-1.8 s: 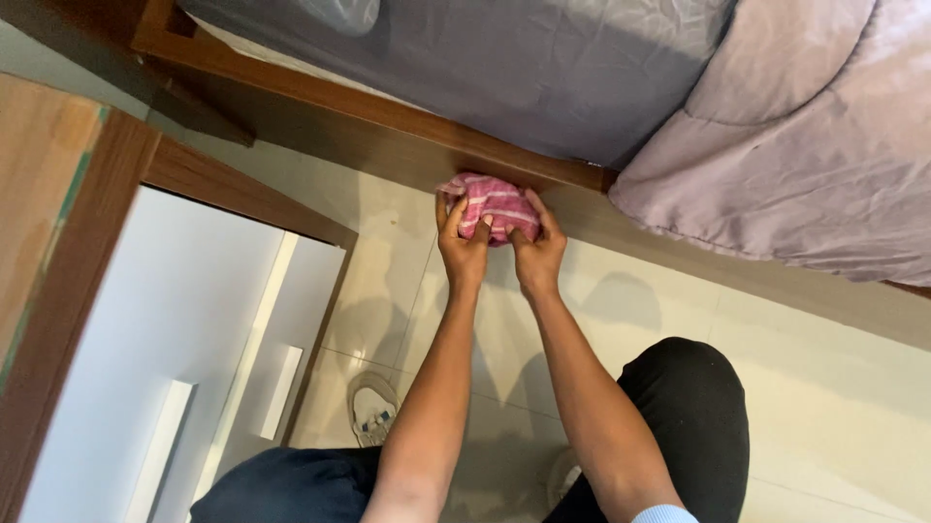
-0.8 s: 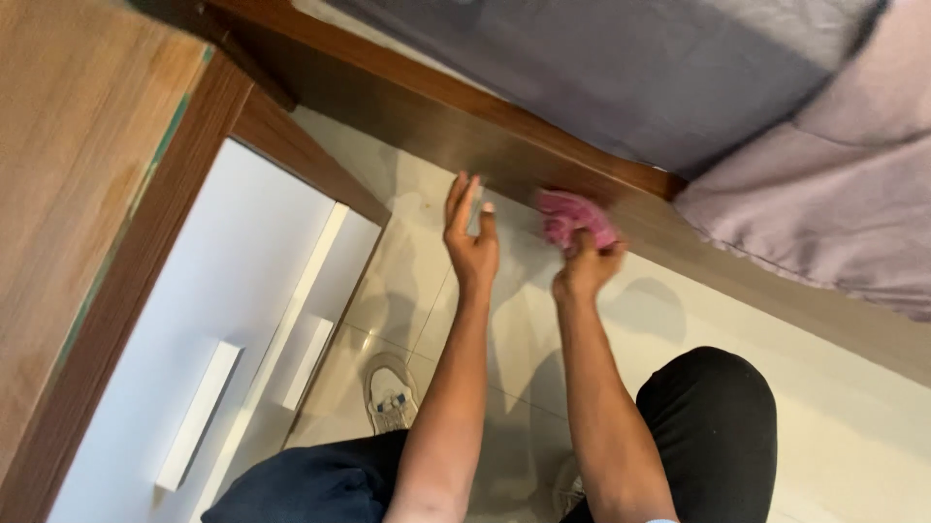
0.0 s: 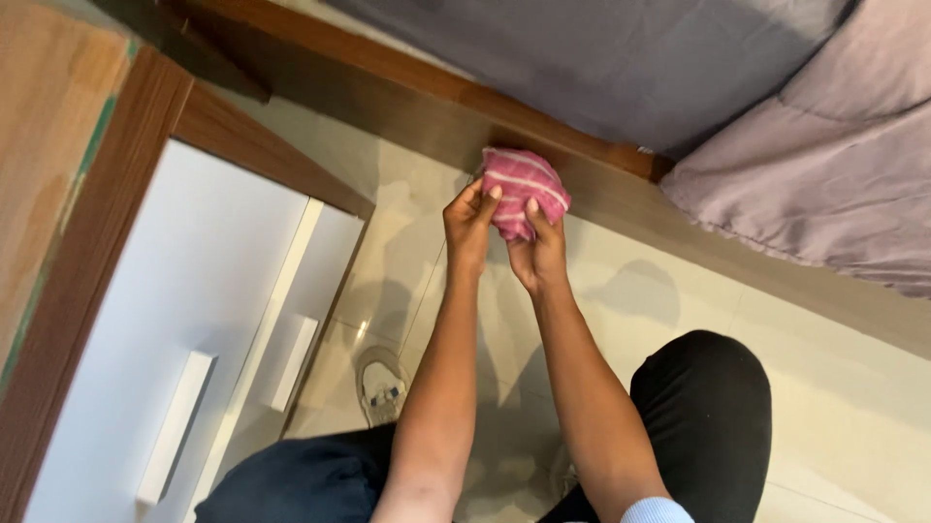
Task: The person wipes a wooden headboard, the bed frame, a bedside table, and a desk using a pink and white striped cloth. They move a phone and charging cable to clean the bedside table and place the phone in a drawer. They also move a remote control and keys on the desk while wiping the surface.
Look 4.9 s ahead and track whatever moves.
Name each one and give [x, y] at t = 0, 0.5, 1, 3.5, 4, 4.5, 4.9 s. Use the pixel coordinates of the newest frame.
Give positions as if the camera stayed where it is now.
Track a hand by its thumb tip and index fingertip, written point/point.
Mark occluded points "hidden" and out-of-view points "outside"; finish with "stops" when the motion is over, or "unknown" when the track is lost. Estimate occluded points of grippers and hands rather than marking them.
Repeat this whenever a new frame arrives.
pink and white striped cloth: [524, 189] [504, 184] [525, 182] [535, 188] [544, 208] [570, 226] [528, 224]
left hand: [500, 190]/[495, 171] [490, 188]/[487, 169] [459, 189]/[458, 174] [432, 219]/[422, 199] [435, 223]/[426, 202] [437, 233]/[431, 216] [483, 227]/[477, 208]
right hand: [528, 202]/[539, 176] [496, 222]/[521, 168] [518, 218]/[502, 196] [522, 207]/[501, 192] [477, 225]/[463, 197] [534, 208]/[527, 187] [541, 251]/[525, 236]

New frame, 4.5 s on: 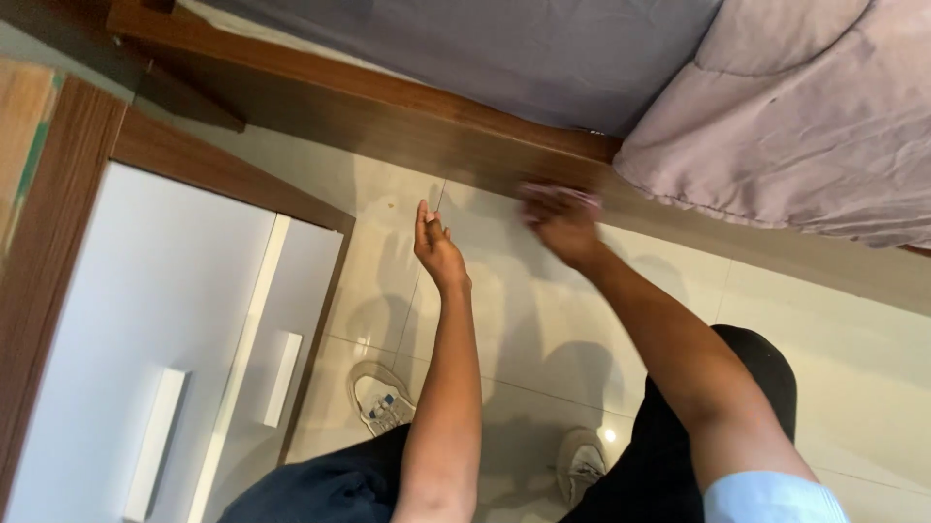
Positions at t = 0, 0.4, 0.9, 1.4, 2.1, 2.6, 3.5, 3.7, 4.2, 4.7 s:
pink and white striped cloth: [560, 196] [517, 197] [537, 208] [537, 238] [529, 216] [556, 203] [558, 210] [554, 201] [546, 176] [474, 183]
left hand: [429, 216]/[421, 201] [474, 204]/[466, 188] [505, 204]/[516, 198] [478, 212]/[482, 202] [504, 209]/[504, 199] [537, 201]/[513, 176] [544, 221]/[531, 202] [535, 232]/[525, 208] [484, 223]/[484, 208] [446, 207]/[424, 183]
right hand: [522, 183]/[513, 162] [534, 223]/[516, 209] [540, 233]/[558, 188] [544, 214]/[557, 202] [545, 229]/[578, 183] [577, 206]/[589, 195] [577, 218]/[587, 205] [557, 227]/[579, 196] [554, 194]/[567, 165] [483, 207]/[494, 171]

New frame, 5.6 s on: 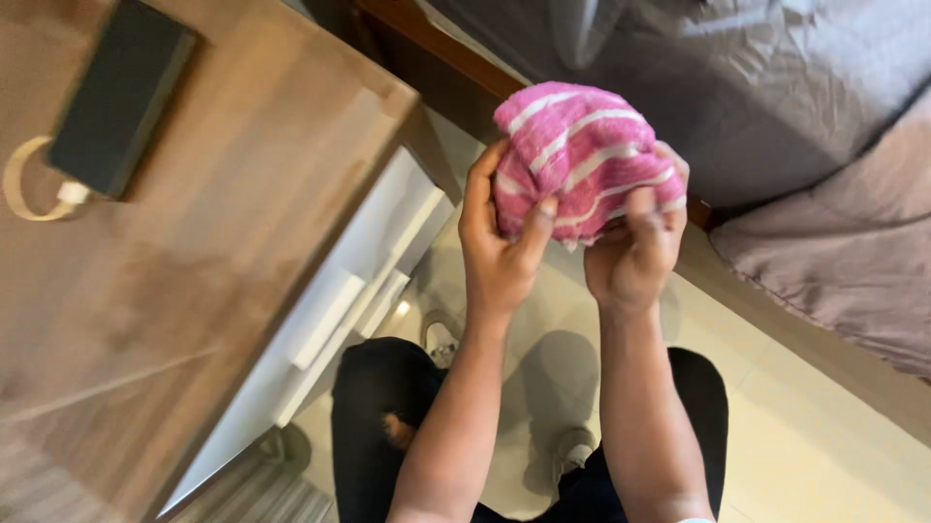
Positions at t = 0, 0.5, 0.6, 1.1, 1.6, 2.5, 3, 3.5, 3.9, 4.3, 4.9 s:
pink and white striped cloth: [585, 160] [189, 162] [178, 177] [259, 150] [205, 101] [215, 90] [213, 91] [293, 131] [364, 186] [294, 179] outside
black smartphone: [124, 97] [124, 97] [124, 97] [124, 97] [115, 72] [174, 169] [173, 176] [195, 222] [165, 277] [105, 314] outside
white charger with cable: [26, 186] [26, 186] [26, 186] [26, 186] [26, 186] [26, 186] [26, 186] outside outside outside outside
left hand: [545, 201]/[506, 142] [148, 269]/[118, 233] [149, 294]/[122, 269] [173, 262]/[168, 231] [125, 173]/[6, 95] [202, 225]/[85, 199] [190, 239]/[93, 206] [193, 273]/[159, 261] [95, 365]/[150, 310] [53, 370]/[115, 340] outside/[28, 246]
right hand: [646, 205]/[648, 152] [282, 177]/[277, 82] [271, 204]/[239, 86] [285, 257]/[194, 172] [217, 212]/[173, 109] [255, 149]/[166, 44] [248, 150]/[175, 46] [291, 155]/[297, 88] [379, 168]/[372, 155] [305, 170]/[297, 142] outside

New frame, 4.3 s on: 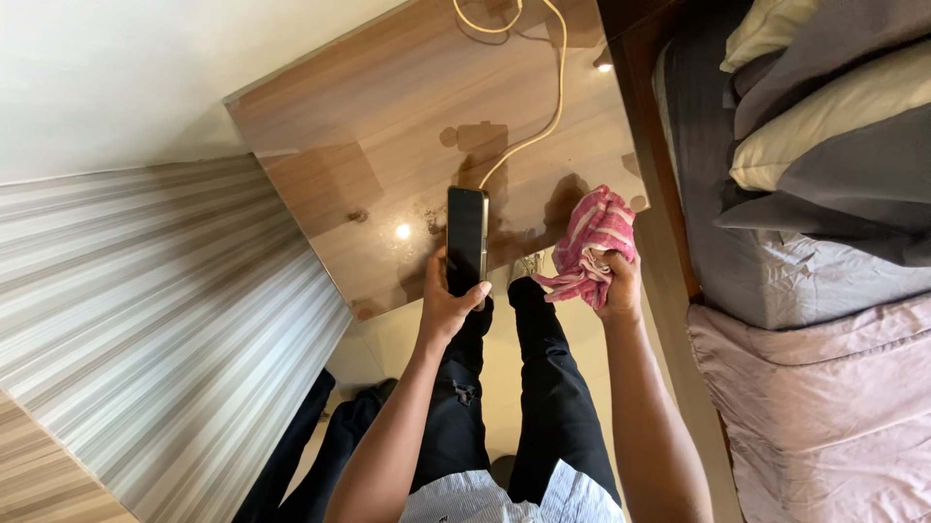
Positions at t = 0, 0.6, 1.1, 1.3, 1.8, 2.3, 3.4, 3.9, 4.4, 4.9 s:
pink and white striped cloth: [592, 244] [531, 17] outside [503, 27] [516, 285] [492, 352] [535, 370] [576, 322] [514, 280] [536, 331]
black smartphone: [467, 241] [433, 186] [442, 183] [452, 199] [434, 250] [449, 293] [484, 315] [469, 317] [467, 334] [477, 331]
white charger with cable: [553, 102] [463, 117] [429, 95] [413, 104] [468, 249] [464, 309] [486, 333] [489, 350] [484, 359] [492, 366]
left hand: [489, 285]/[458, 251] [429, 223]/[461, 200] [431, 219]/[472, 192] [444, 232]/[482, 207] [427, 277]/[450, 259] [455, 321]/[464, 304] [500, 350]/[491, 319] [484, 360]/[488, 333] [471, 366]/[482, 341] [484, 366]/[489, 342]
right hand: [603, 249]/[601, 226] [534, 23]/outside outside [502, 16]/outside [517, 291]/[500, 258] [489, 367]/[482, 331] [533, 370]/[510, 325] [581, 305]/[566, 291] [518, 239]/[512, 247] [545, 302]/[554, 275]

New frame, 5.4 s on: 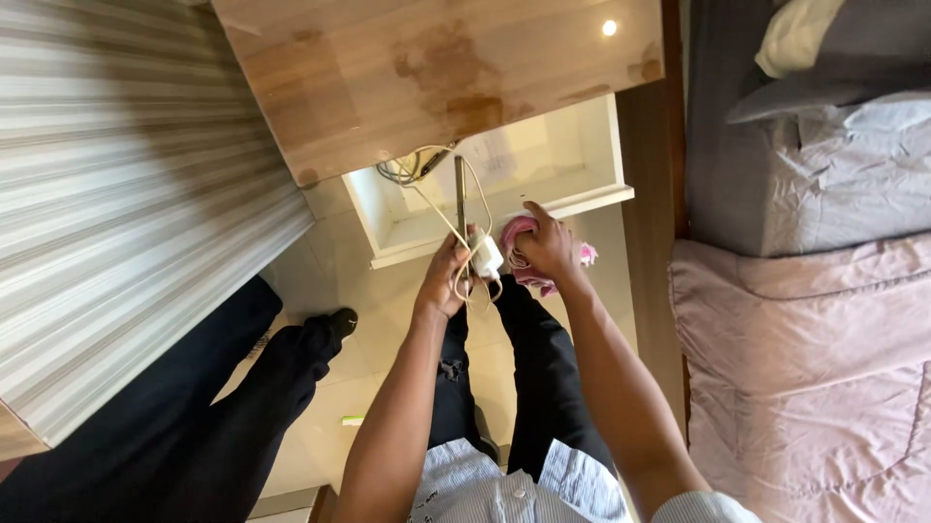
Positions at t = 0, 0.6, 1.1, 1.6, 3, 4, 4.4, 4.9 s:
pink and white striped cloth: [535, 256] [560, 214] [535, 231] [537, 228] [519, 71] outside [486, 39] [459, 79]
black smartphone: [461, 211] [461, 186] [475, 178] [474, 174] hidden hidden hidden hidden
white charger with cable: [480, 250] [477, 242] [516, 191] [522, 178] hidden hidden hidden hidden
left hand: [463, 253]/[472, 230] [468, 227]/[465, 212] [480, 221]/[441, 181] [467, 211]/[445, 166] [370, 137]/[337, 105] [364, 109]/[319, 71] [351, 104]/[320, 70] [345, 98]/[318, 68]
right hand: [527, 238]/[534, 197] [547, 190]/[540, 176] [532, 206]/[530, 181] [530, 210]/[527, 188] [535, 99]/[539, 32] [589, 1]/outside outside [444, 124]/[437, 77]

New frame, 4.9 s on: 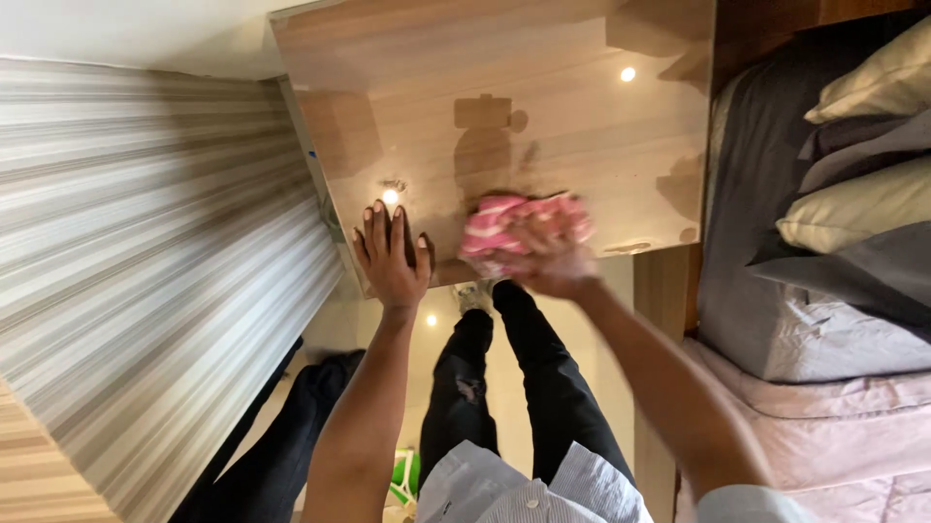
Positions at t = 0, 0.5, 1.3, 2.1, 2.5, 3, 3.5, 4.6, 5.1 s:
pink and white striped cloth: [521, 228] [455, 197] [443, 247] [524, 148] [459, 209] [431, 263] [382, 249] [354, 133] [347, 75]
left hand: [420, 237]/[399, 209] [413, 248]/[384, 221] [349, 260]/[335, 230] [369, 255]/[353, 221] [432, 235]/[419, 188] [414, 289]/[406, 252] [376, 270]/[359, 238] [332, 222]/[295, 191] [340, 227]/[298, 198]
right hand: [503, 263]/[501, 224] [445, 236]/[448, 198] [428, 269]/[400, 253] [490, 171]/[513, 128] [447, 252]/[454, 184] [439, 293]/[419, 240] [396, 271]/[382, 228] [367, 186]/[378, 137] [353, 120]/[357, 73]

